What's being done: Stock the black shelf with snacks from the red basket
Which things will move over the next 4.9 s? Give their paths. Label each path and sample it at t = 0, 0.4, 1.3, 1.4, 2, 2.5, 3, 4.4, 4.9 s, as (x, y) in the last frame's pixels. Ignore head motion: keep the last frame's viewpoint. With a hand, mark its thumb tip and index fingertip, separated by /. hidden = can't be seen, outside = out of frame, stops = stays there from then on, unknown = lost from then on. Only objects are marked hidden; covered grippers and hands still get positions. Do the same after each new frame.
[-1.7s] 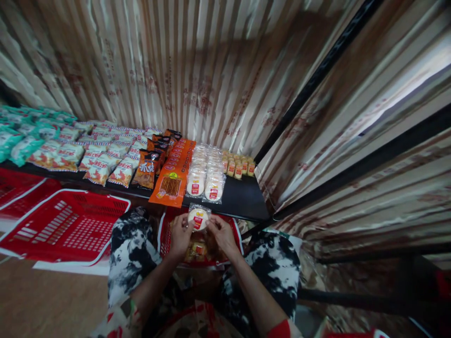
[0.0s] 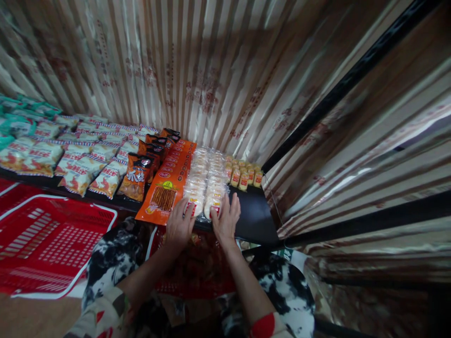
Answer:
left hand: (193, 216)/(194, 205) (194, 213)/(195, 204) (195, 213)/(195, 204) (195, 213)/(195, 204) (194, 214)/(194, 204) (194, 214)/(195, 204) (193, 215)/(194, 204) (213, 215)/(216, 198) unknown
right hand: (214, 207)/(224, 193) (211, 201)/(219, 188) (210, 201)/(219, 189) (210, 201)/(220, 188) (210, 201)/(225, 188) (210, 201)/(222, 188) (213, 201)/(223, 189) (219, 201)/(222, 190) (228, 189)/(227, 183)

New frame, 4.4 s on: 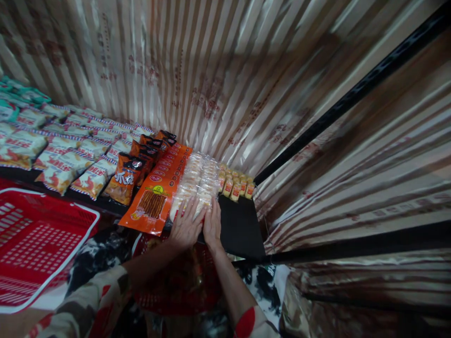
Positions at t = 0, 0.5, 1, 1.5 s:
right hand: (210, 210)/(213, 199) (219, 199)/(219, 192) (217, 197)/(216, 190) (218, 193)/(217, 186)

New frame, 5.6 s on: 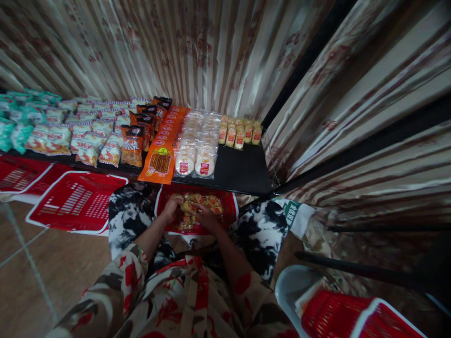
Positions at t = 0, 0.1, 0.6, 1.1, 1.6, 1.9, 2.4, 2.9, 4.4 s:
small yellow snack packet: (187, 206) (187, 206) (187, 207) (189, 209) (195, 209) (196, 206) (208, 192) (215, 166) (237, 150)
left hand: (181, 205)/(181, 203) (180, 205)/(180, 203) (180, 204)/(180, 201) (184, 199)/(185, 199) (195, 204)/(193, 204) (197, 205)/(194, 203) (208, 195)/(206, 190) (218, 174)/(211, 169) (238, 163)/(237, 158)

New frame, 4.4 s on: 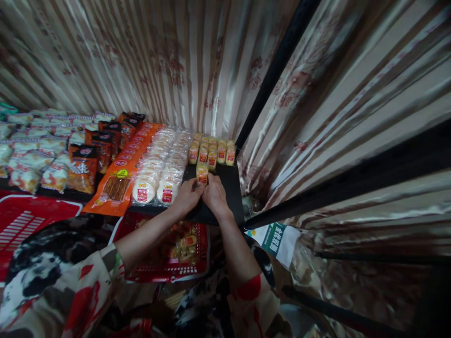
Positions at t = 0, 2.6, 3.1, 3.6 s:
small yellow snack packet: (202, 174) hidden (222, 161) (221, 162)

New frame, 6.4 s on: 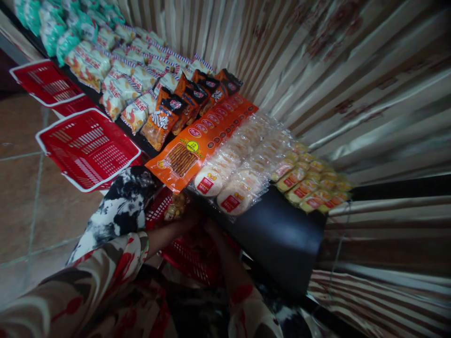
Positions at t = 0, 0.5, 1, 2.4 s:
small yellow snack packet: hidden hidden (195, 219) (225, 229)

